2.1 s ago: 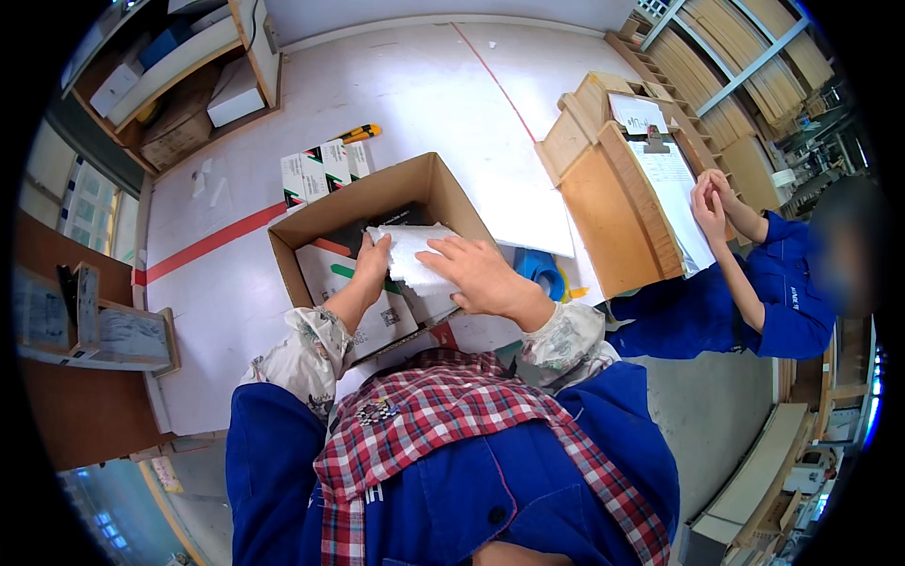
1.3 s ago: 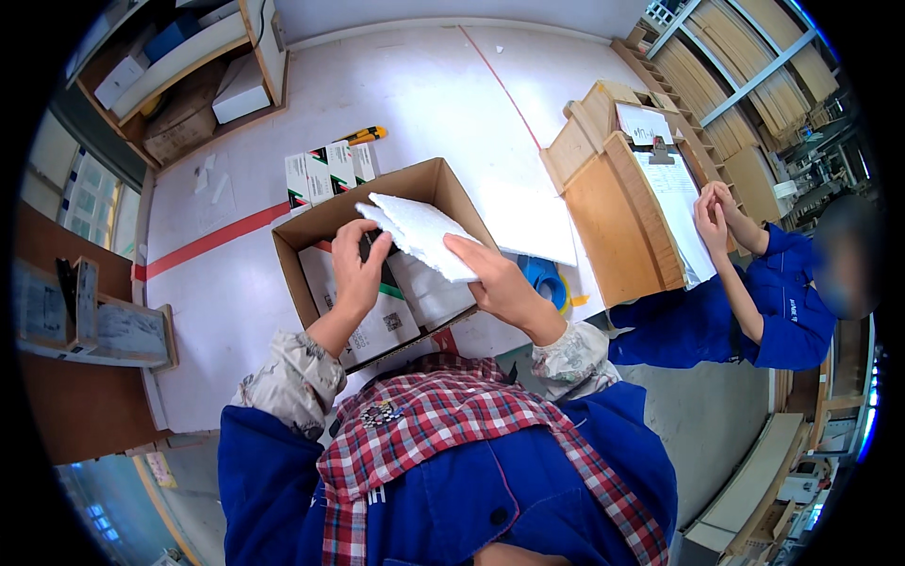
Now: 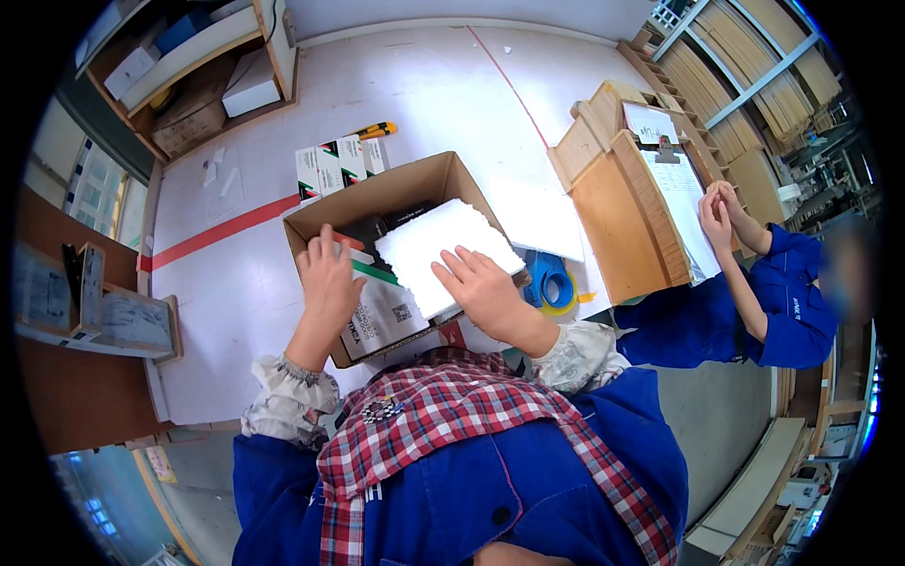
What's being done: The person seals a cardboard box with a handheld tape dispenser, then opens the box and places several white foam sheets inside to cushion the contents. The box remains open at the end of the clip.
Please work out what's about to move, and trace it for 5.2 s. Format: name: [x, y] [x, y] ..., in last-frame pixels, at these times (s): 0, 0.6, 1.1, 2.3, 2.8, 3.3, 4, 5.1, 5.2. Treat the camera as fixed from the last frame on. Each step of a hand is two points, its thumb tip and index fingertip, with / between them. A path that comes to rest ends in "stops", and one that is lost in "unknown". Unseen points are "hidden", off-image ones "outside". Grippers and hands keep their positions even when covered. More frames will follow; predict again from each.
white foam sheet: [447, 255] [439, 257] [438, 260] [470, 198] [472, 214] [479, 236] [455, 255] stops
left hand: [362, 271]/[349, 244] [412, 254]/[392, 249] [393, 246]/[388, 250] [386, 206]/[374, 205] [420, 208]/[412, 182] [431, 209]/[437, 183] [428, 254]/[426, 241] [481, 307]/[480, 276] [481, 307]/[480, 276]
right hand: [463, 285]/[439, 262] [482, 284]/[447, 261] [479, 290]/[444, 267] [502, 208]/[507, 191] [513, 218]/[513, 211] [514, 223]/[520, 203] [481, 244]/[489, 235] [474, 277]/[474, 265] [473, 277]/[474, 265]

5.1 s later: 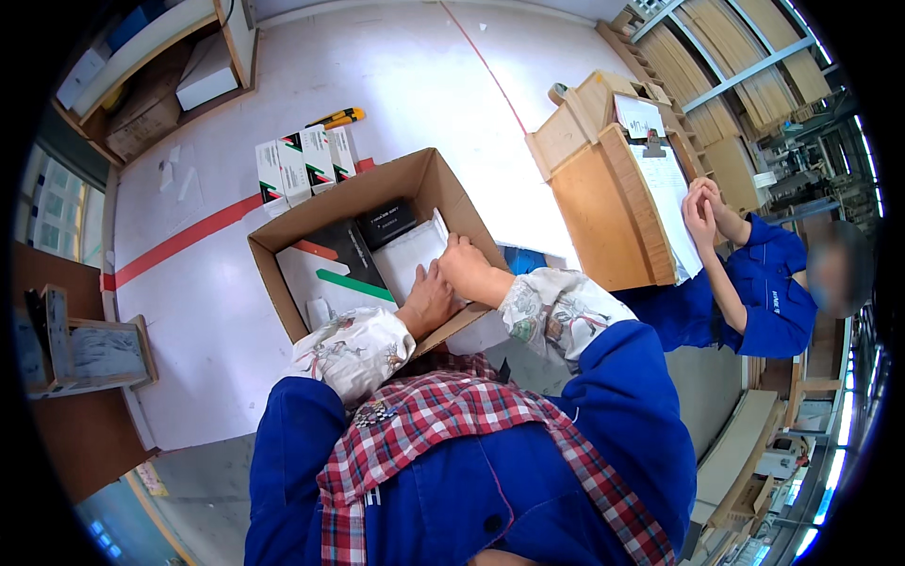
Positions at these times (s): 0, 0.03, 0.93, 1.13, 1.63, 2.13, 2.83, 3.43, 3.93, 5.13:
white foam sheet: [426, 249] [426, 250] [428, 253] [425, 253] [424, 261] [424, 263] [459, 204] [480, 192] [480, 193] [434, 253]
left hand: [460, 305]/[457, 272] [461, 304]/[458, 272] [445, 305]/[441, 287] [425, 312]/[424, 300] [431, 273]/[413, 263] [407, 249]/[408, 249] [429, 282]/[424, 261] [430, 277]/[409, 253] [418, 262]/[403, 256] [425, 315]/[428, 283]
right hand: [452, 276]/[451, 262] [452, 276]/[451, 262] [437, 275]/[442, 268] [434, 276]/[435, 264] [433, 270]/[436, 235] [437, 274]/[440, 245] [479, 219]/[485, 172] [494, 209]/[502, 171] [495, 211]/[504, 175] [454, 258]/[454, 208]

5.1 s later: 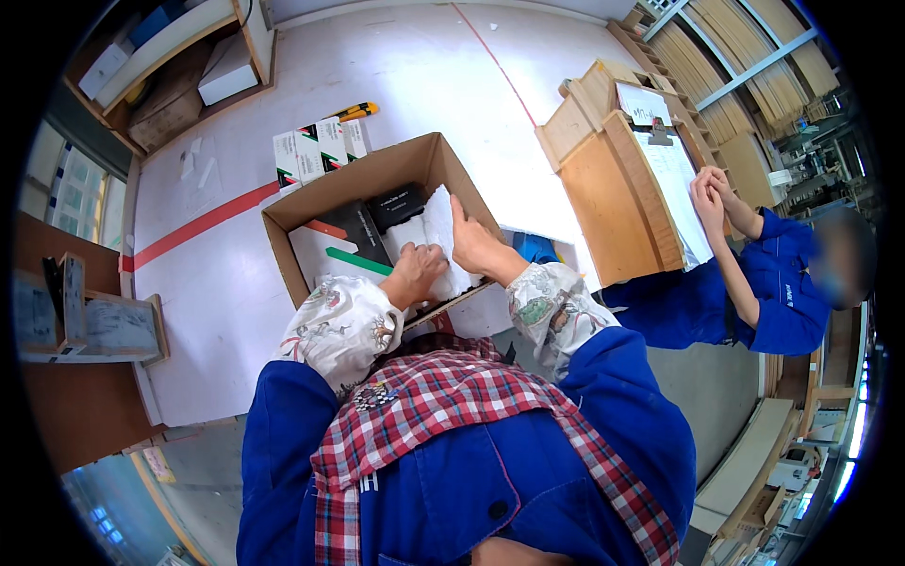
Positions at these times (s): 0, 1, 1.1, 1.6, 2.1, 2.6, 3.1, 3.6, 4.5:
white foam sheet: [443, 238] [442, 246] [440, 249] [442, 247] [439, 254] [441, 245] [434, 256] [443, 252] [436, 257]
left hand: [433, 300]/[438, 268] [433, 270]/[437, 245] [443, 260]/[449, 228] [463, 289]/[460, 238] [446, 275]/[450, 245] [383, 255]/[380, 230] [346, 286]/[338, 262] [347, 294]/[335, 266] [327, 316]/[329, 294]
right hand: [462, 242]/[462, 194] [470, 264]/[459, 235] [464, 263]/[456, 253] [469, 286]/[470, 281] [473, 286]/[471, 283] [445, 286]/[441, 275] [436, 288]/[394, 242] [430, 296]/[391, 260] [424, 267]/[397, 253]

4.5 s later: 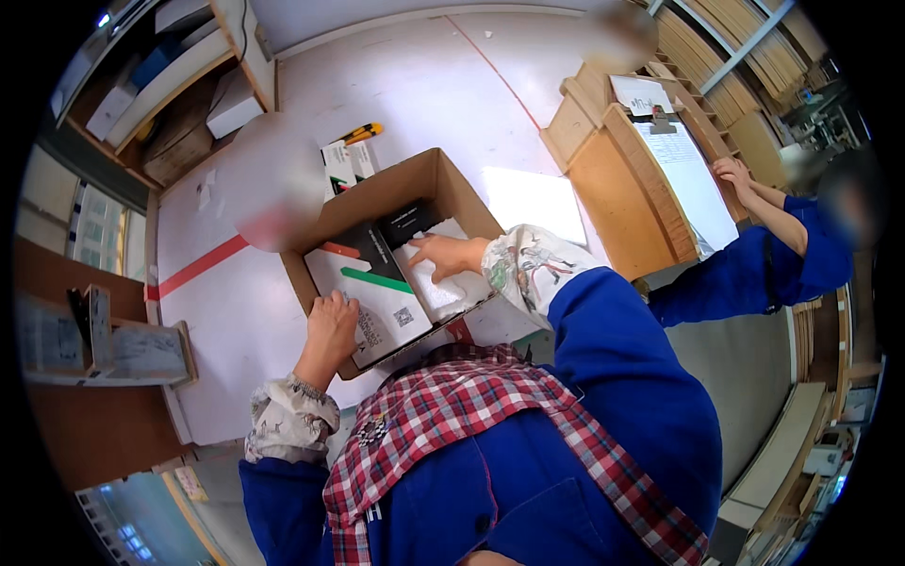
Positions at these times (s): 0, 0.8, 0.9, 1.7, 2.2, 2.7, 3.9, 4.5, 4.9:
white foam sheet: [450, 269] [453, 249] [453, 249] [453, 249] [453, 249] [453, 249] [453, 249] [453, 249] hidden
large white foam sheet: [534, 205] [534, 205] [534, 205] [534, 205] [534, 205] [532, 204] [509, 152] [498, 173] [463, 204]
small white foam scrap: hidden [398, 253] [410, 245] [435, 213] hidden hidden hidden hidden hidden
left hand: [346, 334]/[346, 312] [393, 257]/[383, 238] [403, 246]/[390, 227] [429, 254]/[425, 239] [458, 300]/[451, 268] [458, 296]/[462, 266] [439, 289]/[439, 265] [436, 282]/[434, 261] [422, 211]/[423, 201]
right hand: [438, 280]/[411, 268] [410, 256]/[405, 252] [420, 249]/[416, 243] [445, 211]/[445, 208] [429, 215]/[431, 211] [569, 181]/[581, 180] [527, 225]/[527, 199] [554, 215]/[547, 191] [532, 234]/[523, 198]

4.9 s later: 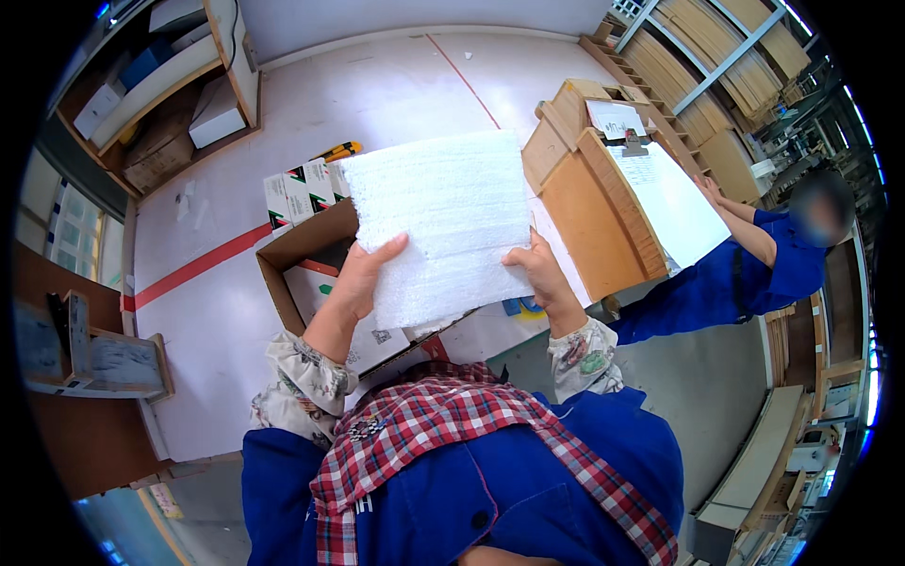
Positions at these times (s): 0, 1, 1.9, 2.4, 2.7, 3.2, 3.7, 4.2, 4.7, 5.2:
large white foam sheet: [441, 226] [429, 222] [406, 257] [398, 255] [446, 207] [397, 247] [413, 279] [416, 280] [407, 282] [411, 287]
rectangular white foam offcut: hidden [500, 261] [530, 245] stops
left hand: [402, 234]/[403, 223] [394, 244]/[391, 226] [376, 259]/[391, 250] [373, 256]/[389, 248] [341, 237]/[357, 231] [362, 239]/[358, 232] [381, 280]/[374, 275] [417, 309]/[416, 295] [440, 327]/[424, 286] [442, 328]/[431, 283]
right hand: [508, 257]/[499, 222] [513, 254]/[498, 215] [450, 274]/[463, 240] [436, 291]/[457, 237] [469, 246]/[499, 208] [441, 264]/[442, 236] [440, 281]/[418, 263] [442, 285]/[436, 287] [405, 249]/[391, 239] [404, 256]/[392, 248]

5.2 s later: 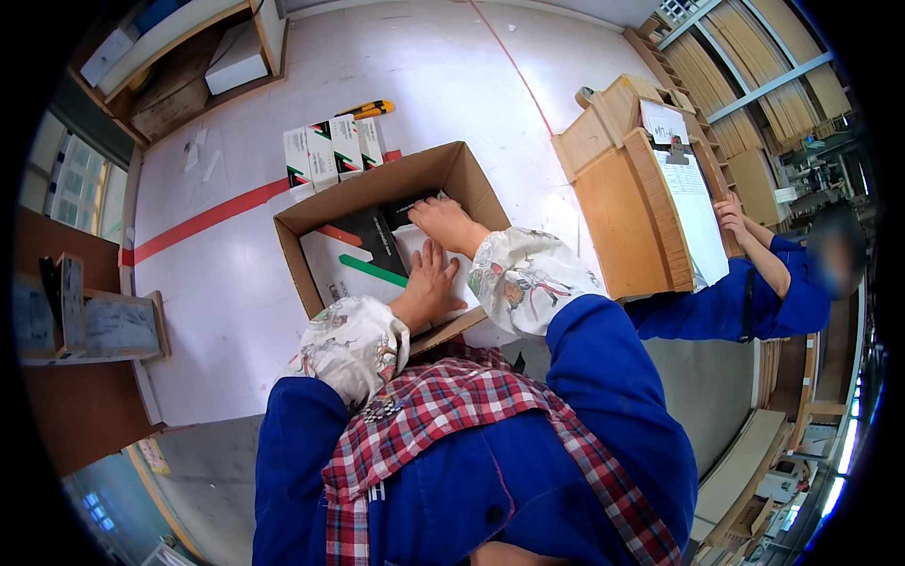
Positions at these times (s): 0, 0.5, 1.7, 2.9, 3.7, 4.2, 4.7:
large white foam sheet: [436, 262] [454, 268] [449, 283] stops
narrow white foam strip: hidden [431, 199] [488, 225] [462, 257] [499, 236] [445, 181] [441, 184]
left hand: [460, 307]/[454, 259] [462, 305]/[453, 258] [483, 242]/[478, 224] [448, 242]/[465, 239] [438, 223]/[449, 205] [440, 225]/[446, 210] [444, 225]/[444, 211]
right hand: [431, 229]/[419, 219] [445, 215]/[448, 198] [495, 226]/[492, 209] [468, 281]/[469, 242] [496, 249]/[510, 227] [447, 192]/[458, 182] [442, 189]/[449, 183]

